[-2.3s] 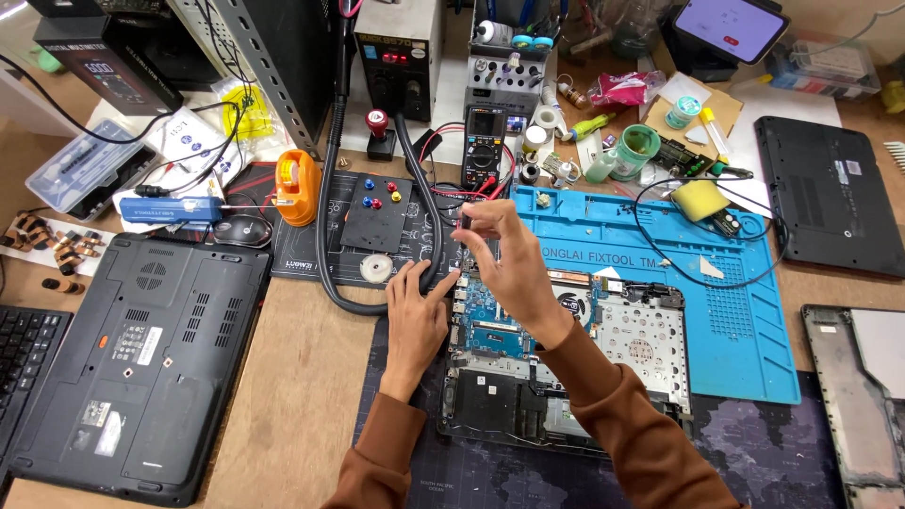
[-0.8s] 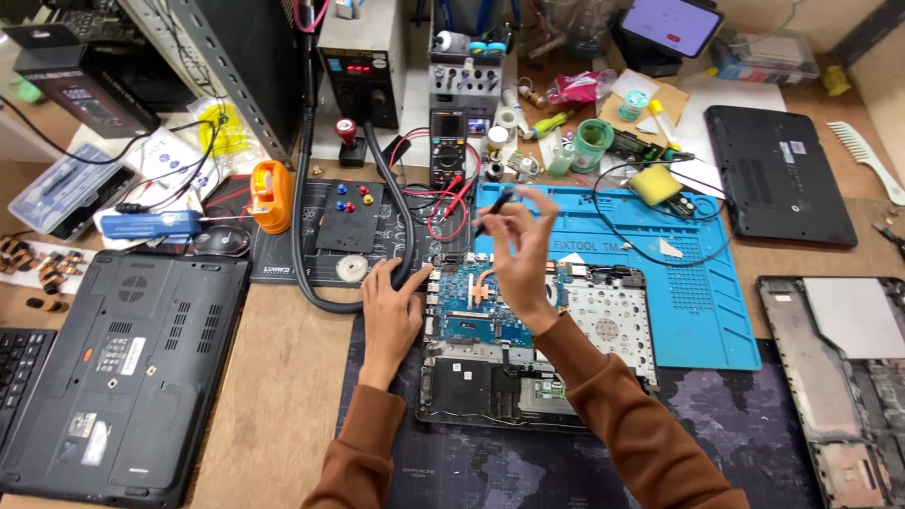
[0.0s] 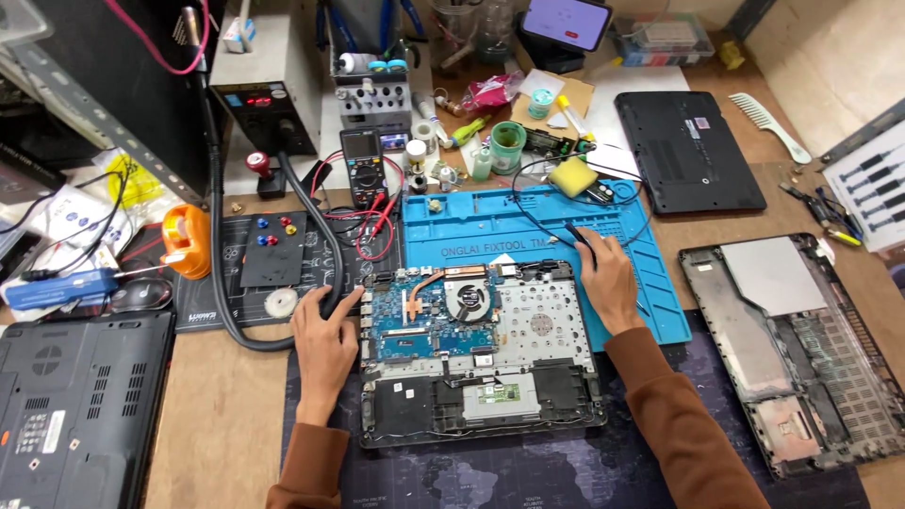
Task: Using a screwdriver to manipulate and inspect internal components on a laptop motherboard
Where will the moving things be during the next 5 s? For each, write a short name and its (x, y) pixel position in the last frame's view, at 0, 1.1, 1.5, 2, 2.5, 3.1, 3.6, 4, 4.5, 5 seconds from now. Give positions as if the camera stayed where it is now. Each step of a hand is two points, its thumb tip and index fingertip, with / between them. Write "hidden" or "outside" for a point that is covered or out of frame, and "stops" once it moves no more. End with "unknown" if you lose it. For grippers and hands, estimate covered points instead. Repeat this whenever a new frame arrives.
dark blue precision screwdriver: (580, 236) (574, 239) (573, 239) (573, 235) (574, 232) (575, 231) (576, 232) (575, 232) (580, 235) (594, 254)
left hand: (339, 322)/(361, 292) (338, 317)/(357, 288) (341, 314)/(356, 289) (478, 250)/(482, 239) (535, 207)/(541, 193) (528, 213)/(533, 209) (544, 198)/(541, 198) (543, 210)/(541, 213) (497, 270)/(502, 268) (424, 299)/(431, 299)
right hand: (580, 242)/(578, 231) (573, 247)/(580, 237) (573, 247)/(579, 238) (570, 243)/(577, 237) (572, 238)/(574, 236) (572, 238)/(577, 235) (575, 239)/(577, 235) (573, 240)/(577, 236) (576, 241)/(580, 235) (592, 261)/(596, 251)

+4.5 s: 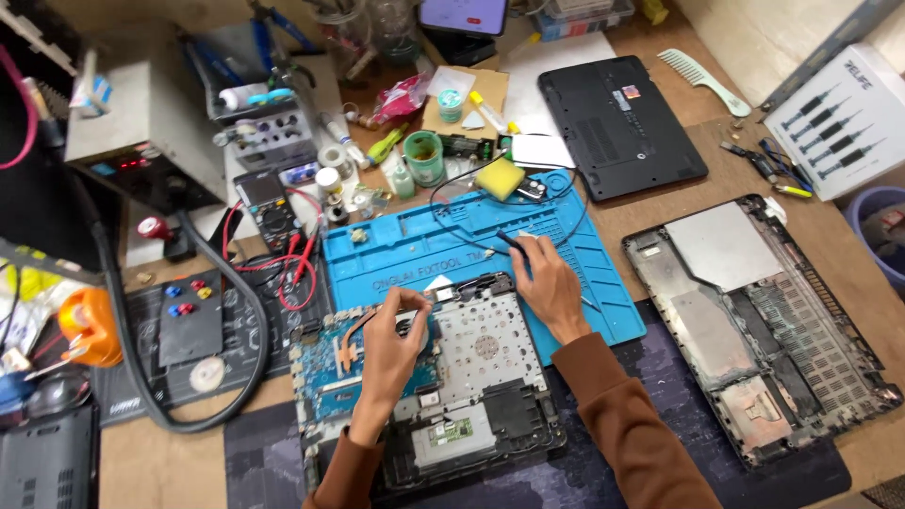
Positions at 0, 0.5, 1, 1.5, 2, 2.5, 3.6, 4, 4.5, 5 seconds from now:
dark blue precision screwdriver: (513, 245) (512, 281) (466, 316) (463, 339) (470, 332) (462, 329) (475, 316) (451, 278) (420, 275) (414, 279)
small white paper scrap: (526, 236) (518, 246) (506, 258) (491, 276) (503, 273) (500, 265) hidden hidden (321, 288) (321, 288)
left hand: (423, 307)/(427, 304) (347, 355)/(352, 356) (373, 361)/(367, 356) (376, 370)/(371, 366) (380, 366)/(375, 364) (385, 378)/(380, 354) (415, 355)/(404, 337) (348, 311)/(347, 305) (400, 316)/(395, 292) (428, 335)/(419, 313)
right hand: (510, 253)/(514, 244) (512, 288)/(514, 277) (482, 313)/(487, 302) (473, 342)/(472, 316) (482, 333)/(490, 309) (471, 328)/(482, 298) (486, 307)/(486, 270) (450, 279)/(477, 246) (422, 278)/(433, 246) (414, 285)/(423, 260)

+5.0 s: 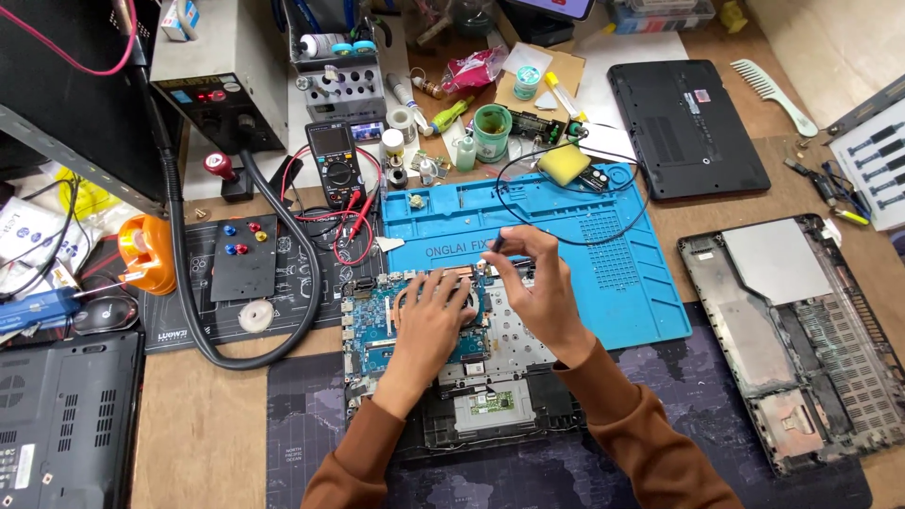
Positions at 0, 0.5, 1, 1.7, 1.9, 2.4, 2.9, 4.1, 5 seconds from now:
dark blue precision screwdriver: (493, 249) (493, 245) (495, 250) (494, 254) (489, 251) (488, 247) (560, 222) (572, 232) (577, 232)
left hand: (479, 309)/(471, 287) (474, 322)/(472, 290) (470, 323)/(471, 290) (470, 323)/(471, 290) (470, 323)/(471, 290) (470, 321)/(471, 289) (478, 305)/(468, 286) (536, 187)/(533, 187) (524, 216)/(525, 218)
right hand: (490, 255)/(508, 230) (496, 244)/(503, 222) (501, 244)/(509, 225) (486, 251)/(512, 235) (490, 245)/(501, 230) (487, 248)/(496, 225) (571, 234)/(555, 212) (577, 242)/(576, 231) (574, 241)/(577, 228)

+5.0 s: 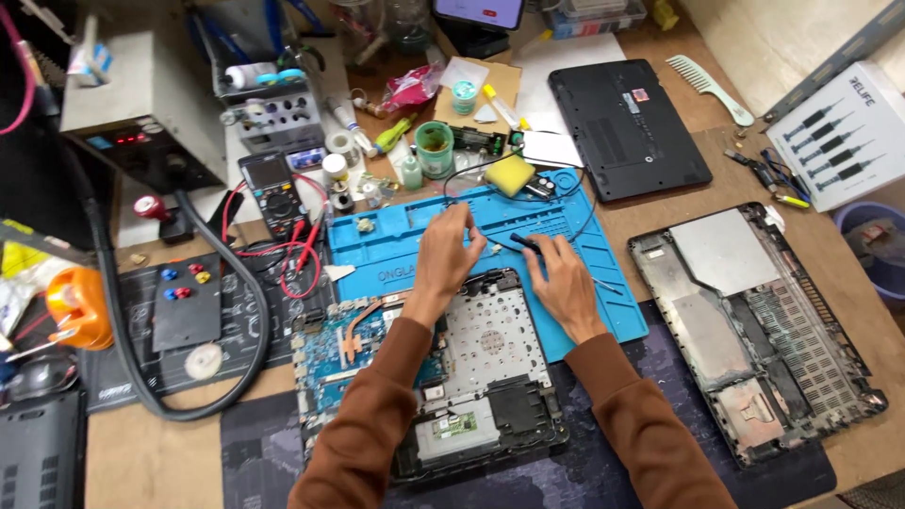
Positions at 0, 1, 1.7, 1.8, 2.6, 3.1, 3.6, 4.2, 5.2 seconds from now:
dark blue precision screwdriver: (526, 243) (450, 316) (449, 320) (446, 322) (430, 313) (381, 344) (368, 340) stops
left hand: (472, 232)/(471, 235) (375, 365)/(361, 363) (366, 365)/(355, 368) (367, 366)/(358, 367) (378, 375)/(364, 341) (361, 372)/(387, 341) stops
right hand: (523, 253)/(526, 240) (464, 314)/(474, 297) (466, 314)/(474, 297) (464, 316)/(471, 299) (442, 309)/(440, 290) (393, 348)/(386, 328) (378, 346)/(371, 329) (380, 342)/(379, 329) (372, 343)/(369, 325)

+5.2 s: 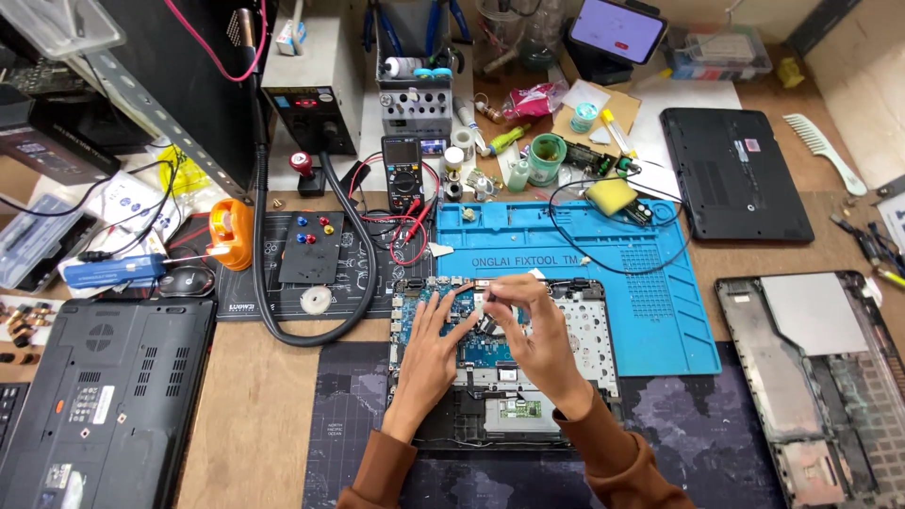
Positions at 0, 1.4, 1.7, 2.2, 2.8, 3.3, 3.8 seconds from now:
dark blue precision screwdriver: (489, 298) (490, 300) (484, 301) (496, 296) (620, 271) (679, 277) (677, 272)
left hand: (447, 337)/(479, 317) (449, 334)/(480, 315) (448, 336)/(479, 317) (445, 341)/(478, 311) (483, 304)/(488, 296) (573, 229)/(577, 228) (571, 213)/(580, 210)
right hand: (490, 305)/(492, 290) (495, 304)/(499, 289) (488, 306)/(492, 290) (497, 306)/(507, 287) (620, 274)/(644, 255) (701, 276)/(706, 273) (698, 270)/(699, 269)

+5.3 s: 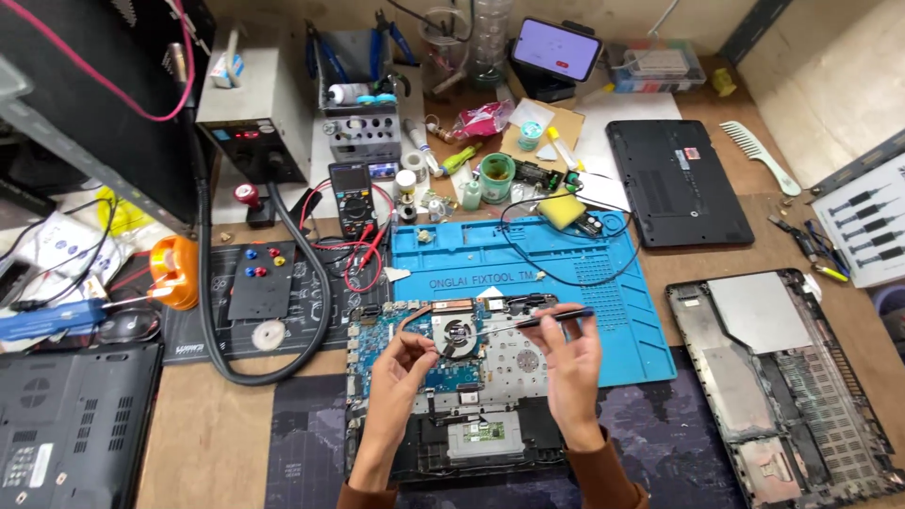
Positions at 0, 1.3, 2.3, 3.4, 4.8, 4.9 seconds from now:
dark blue precision screwdriver: (534, 322) (455, 324) (392, 334) (374, 335) (385, 336) (384, 335)
left hand: (433, 350)/(433, 348) (385, 367)/(387, 358) (399, 375)/(390, 340) (396, 376)/(393, 347) stops
right hand: (548, 322)/(553, 314) (471, 320)/(476, 307) (396, 350)/(397, 326) (387, 343)/(382, 327) (385, 351)/(384, 332) (381, 352)/(383, 331)

